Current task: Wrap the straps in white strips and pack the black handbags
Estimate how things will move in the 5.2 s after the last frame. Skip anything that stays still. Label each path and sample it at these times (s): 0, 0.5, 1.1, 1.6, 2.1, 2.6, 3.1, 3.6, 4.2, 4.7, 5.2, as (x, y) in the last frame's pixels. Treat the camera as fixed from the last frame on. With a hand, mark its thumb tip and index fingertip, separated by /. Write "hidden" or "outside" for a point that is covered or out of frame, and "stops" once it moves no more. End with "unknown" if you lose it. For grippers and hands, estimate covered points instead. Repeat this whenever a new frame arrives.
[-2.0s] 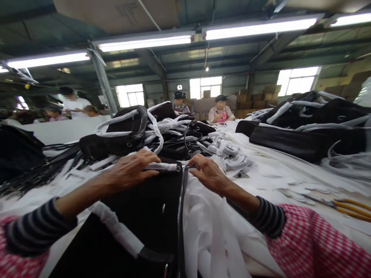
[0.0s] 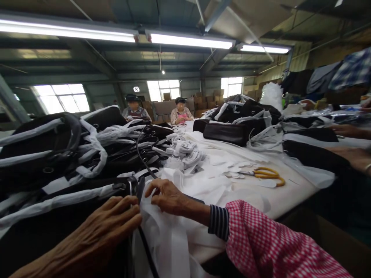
right hand: (153, 203)/(145, 199) (194, 165)/(188, 158) (201, 164)/(195, 159) (180, 166)/(179, 168) (186, 178)/(179, 180) (184, 168)/(182, 169) (184, 163)/(183, 164) (185, 164)/(183, 167) (184, 160)/(180, 157) (185, 158)/(180, 154) (163, 166)/(157, 165)

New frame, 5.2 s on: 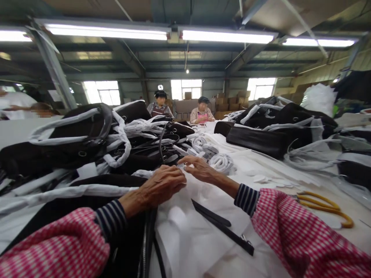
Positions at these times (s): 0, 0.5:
black handbag with white-wrapped handles: (99, 212) (72, 249)
left hand: (183, 185)/(184, 187) (103, 193)/(112, 185)
right hand: (184, 168)/(177, 165) (172, 200)/(171, 194)

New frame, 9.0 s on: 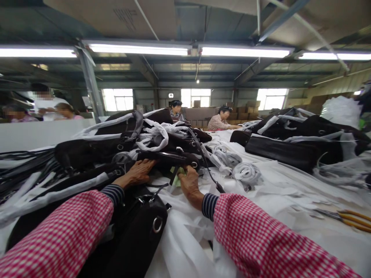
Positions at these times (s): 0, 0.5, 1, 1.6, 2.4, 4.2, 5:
black handbag with white-wrapped handles: (125, 228) (125, 228) (125, 228) (125, 228) (125, 228) (106, 242) (123, 250)
bunch of green paper slips: (176, 175) (186, 186) (236, 175) (307, 214) (279, 221) hidden (294, 225)
black leather strap: hidden hidden (288, 235) (288, 235) (243, 175) (239, 194) (239, 194)
pile of white wrapping strips: (191, 232) (191, 232) (191, 232) (183, 212) (209, 219) (241, 200) (241, 200)
left hand: (148, 179)/(159, 161) (156, 180)/(163, 177) (223, 204)/(217, 196) (280, 270)/(287, 252) (233, 187)/(232, 178) outside (119, 248)/(128, 227)
right hand: (180, 175)/(179, 170) (187, 185)/(188, 182) (251, 179)/(253, 173) (370, 231)/(355, 219) (302, 227)/(297, 219) unknown

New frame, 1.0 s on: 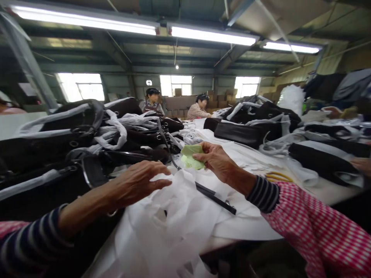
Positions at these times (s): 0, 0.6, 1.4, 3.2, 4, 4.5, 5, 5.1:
black handbag with white-wrapped handles: (67, 201) (67, 201) (67, 201) (52, 234) (79, 237) (49, 255) outside outside
bunch of green paper slips: (191, 157) (239, 178) (224, 188) hidden (228, 188) stops
single green paper slip: hidden hidden hidden hidden (109, 188) (98, 171) (61, 159) (124, 199)
black leather strap: (214, 198) (214, 198) (200, 156) (197, 172) stops
pile of white wrapping strips: (165, 220) (152, 195) (179, 197) (196, 177) stops
left hand: (169, 180)/(170, 176) (215, 220)/(223, 207) (193, 167)/(195, 160) outside/(82, 253) (66, 234)/(78, 215) (23, 203)/(55, 190) outside outside/(35, 262)
right hand: (191, 157)/(196, 152) (255, 180)/(255, 175) (231, 187)/(230, 183) unknown

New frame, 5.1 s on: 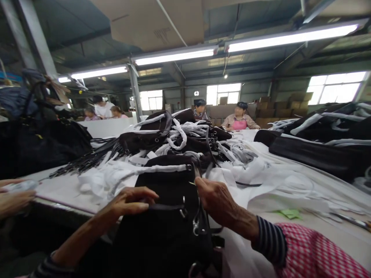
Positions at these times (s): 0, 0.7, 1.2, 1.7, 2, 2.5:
black handbag with white-wrapped handles: (164, 222) (175, 225) (168, 225) (164, 230) (166, 229) (170, 231)
single green paper slip: (192, 184) (204, 177) (194, 185) (196, 185) (197, 183) (198, 182)
left hand: (147, 203)/(154, 200) (191, 210)/(209, 206) (177, 191)/(173, 196) (177, 199)/(184, 201) (185, 188)/(182, 190) (191, 185)/(191, 185)
right hand: (204, 190)/(198, 193) (210, 180)/(209, 184) (198, 190)/(200, 189) (199, 187)/(201, 189) stops

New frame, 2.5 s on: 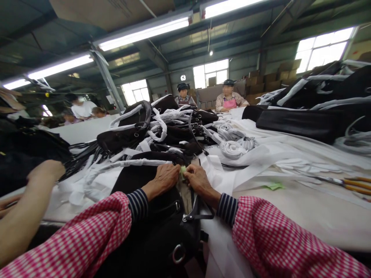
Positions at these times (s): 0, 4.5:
black handbag with white-wrapped handles: (155, 224) (148, 222)
right hand: (185, 175)/(186, 176) (176, 177)/(174, 178)

